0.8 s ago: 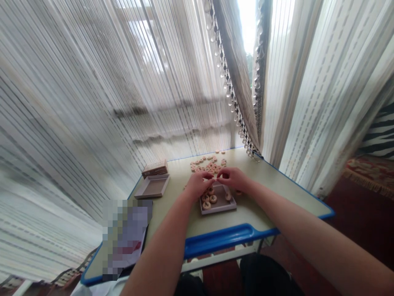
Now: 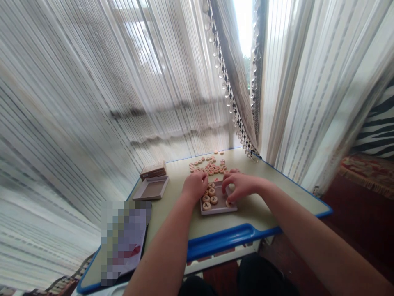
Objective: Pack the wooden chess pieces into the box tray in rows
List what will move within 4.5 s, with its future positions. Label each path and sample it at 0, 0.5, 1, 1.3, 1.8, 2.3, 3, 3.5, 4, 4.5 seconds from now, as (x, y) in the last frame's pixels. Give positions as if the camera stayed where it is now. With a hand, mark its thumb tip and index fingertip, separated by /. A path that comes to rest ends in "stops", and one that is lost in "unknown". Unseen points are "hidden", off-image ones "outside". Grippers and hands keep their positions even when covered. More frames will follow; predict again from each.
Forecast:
round wooden chess piece: (228, 202) (224, 197) (220, 185) (223, 188) (222, 190) (223, 192) (216, 194) stops
left hand: (207, 177)/(208, 179) (206, 173)/(204, 180) (199, 173)/(199, 177) (198, 173)/(198, 177) (200, 173)/(199, 176) stops
right hand: (228, 199)/(225, 194) (224, 198)/(225, 194) (221, 186)/(218, 185) (225, 190)/(219, 189) (225, 193)/(222, 188) (226, 196)/(221, 189) (218, 196)/(218, 189) (216, 197)/(215, 191) (216, 197)/(214, 192) (222, 194)/(216, 185)

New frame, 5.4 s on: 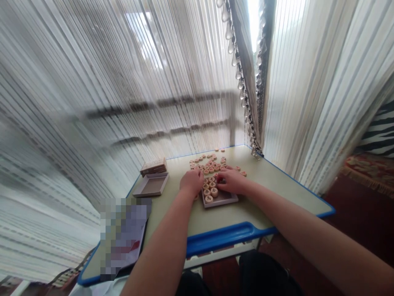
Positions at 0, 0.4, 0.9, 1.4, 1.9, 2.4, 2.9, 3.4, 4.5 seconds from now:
left hand: (202, 171)/(200, 177) (198, 169)/(197, 175) (196, 165)/(198, 169) (187, 160)/(199, 166) (205, 166)/(205, 173) (202, 166)/(202, 172) (203, 166)/(203, 171) (204, 167)/(203, 175) (205, 170)/(203, 178)
right hand: (218, 185)/(218, 183) (221, 173)/(221, 173) (232, 167)/(229, 165) (229, 169)/(225, 169) (226, 169)/(224, 165) (225, 170)/(222, 168) (227, 169)/(221, 169) (225, 171)/(223, 169) (226, 190)/(222, 190)

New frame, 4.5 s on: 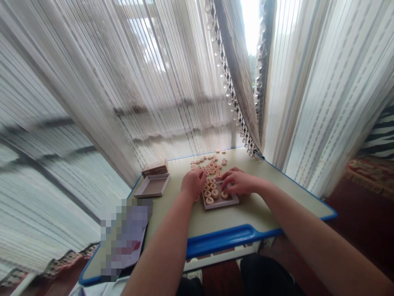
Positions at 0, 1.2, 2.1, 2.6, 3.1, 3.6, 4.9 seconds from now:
round wooden chess piece: (225, 195) (221, 200) (217, 199) stops
right hand: (227, 192)/(223, 192) (228, 201)/(223, 198) (225, 200)/(220, 191) (239, 174)/(234, 172) (231, 174)/(236, 177) (232, 179)/(232, 178) (229, 175)/(231, 173)

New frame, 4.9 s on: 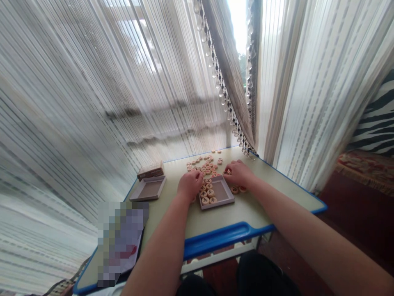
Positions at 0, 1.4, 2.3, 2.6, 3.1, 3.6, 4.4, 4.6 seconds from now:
round wooden chess piece: (226, 173) (226, 173) (226, 173) (226, 173) (215, 184) (214, 190) (211, 198) (211, 199)
left hand: (202, 174)/(201, 180) (195, 168)/(199, 175) (197, 169)/(200, 177) stops
right hand: (224, 175)/(227, 173) (223, 176)/(224, 175) (223, 177)/(224, 175) (224, 177)/(225, 175) (218, 192)/(214, 187) (217, 194)/(214, 190) (215, 204)/(211, 197) (215, 204)/(212, 198)

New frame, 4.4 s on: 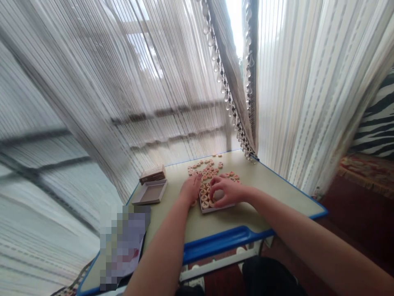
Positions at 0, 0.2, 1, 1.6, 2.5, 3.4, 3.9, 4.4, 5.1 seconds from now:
right hand: (216, 208)/(212, 201) (216, 208)/(213, 202) (217, 206)/(215, 203) (220, 197)/(217, 200) (220, 194)/(214, 194) (218, 192)/(212, 188) (227, 168)/(227, 169) (234, 164)/(234, 171) (232, 168)/(234, 170)

